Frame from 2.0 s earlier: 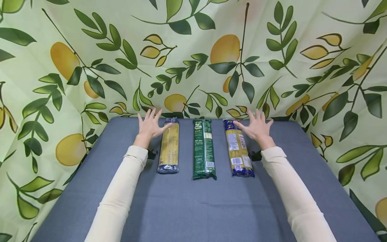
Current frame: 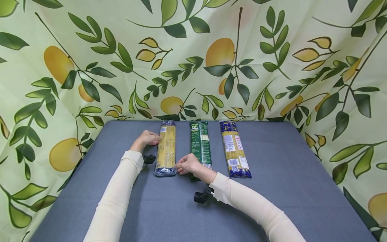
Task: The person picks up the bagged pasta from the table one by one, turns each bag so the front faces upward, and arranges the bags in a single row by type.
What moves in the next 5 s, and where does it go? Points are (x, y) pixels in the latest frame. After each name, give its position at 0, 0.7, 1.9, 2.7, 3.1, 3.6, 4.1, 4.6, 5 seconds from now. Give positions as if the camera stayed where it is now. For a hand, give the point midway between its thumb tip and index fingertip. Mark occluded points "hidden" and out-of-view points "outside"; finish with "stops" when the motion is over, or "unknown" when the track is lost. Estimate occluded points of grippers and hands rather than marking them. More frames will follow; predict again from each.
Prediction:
clear yellow spaghetti bag with navy ends and label: (166, 149) (167, 149) (171, 144) (172, 140) (174, 142) stops
left hand: (160, 138) (166, 139) (169, 132) (170, 129) (170, 130) (171, 130) (171, 128) (173, 128) (175, 129)
right hand: (176, 167) (174, 169) (179, 167) (176, 161) (177, 162) (178, 162) (182, 156) stops

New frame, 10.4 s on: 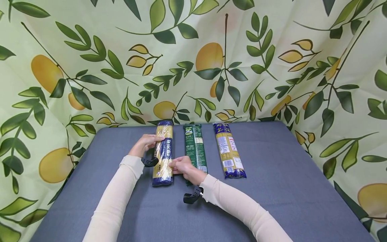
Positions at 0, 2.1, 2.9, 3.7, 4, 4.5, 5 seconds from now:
left hand: (163, 138) (158, 143) (158, 138) (172, 138) (179, 141) (186, 142) (187, 144)
right hand: (170, 166) (168, 168) (180, 161) (202, 163) (207, 165) (207, 167) (206, 169)

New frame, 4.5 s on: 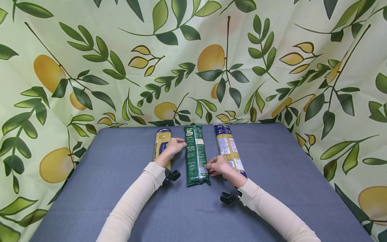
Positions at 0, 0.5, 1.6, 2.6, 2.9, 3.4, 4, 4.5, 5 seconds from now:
left hand: (187, 143) (188, 145) (191, 143) (196, 137) (194, 136) stops

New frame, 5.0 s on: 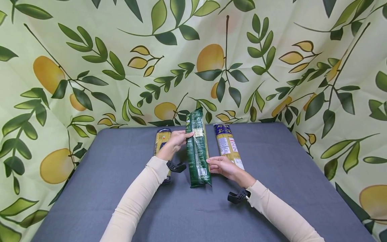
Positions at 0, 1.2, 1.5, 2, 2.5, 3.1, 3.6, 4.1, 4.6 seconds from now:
left hand: (195, 133) (197, 134) (196, 133) (198, 132) (197, 133) (199, 135) (200, 139) (198, 137) (197, 136)

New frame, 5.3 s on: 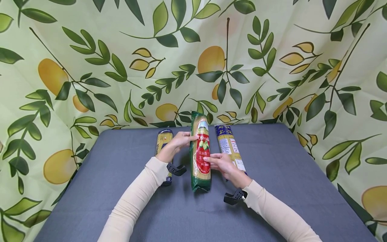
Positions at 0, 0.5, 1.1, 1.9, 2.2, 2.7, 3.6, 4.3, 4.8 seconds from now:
left hand: (200, 137) (199, 139) (197, 141) (196, 144) (194, 144) (194, 145) (194, 148) (193, 148) (193, 144)
right hand: (207, 159) (206, 160) (205, 163) (204, 165) (205, 164) (204, 165) (204, 166) (208, 163) (222, 159)

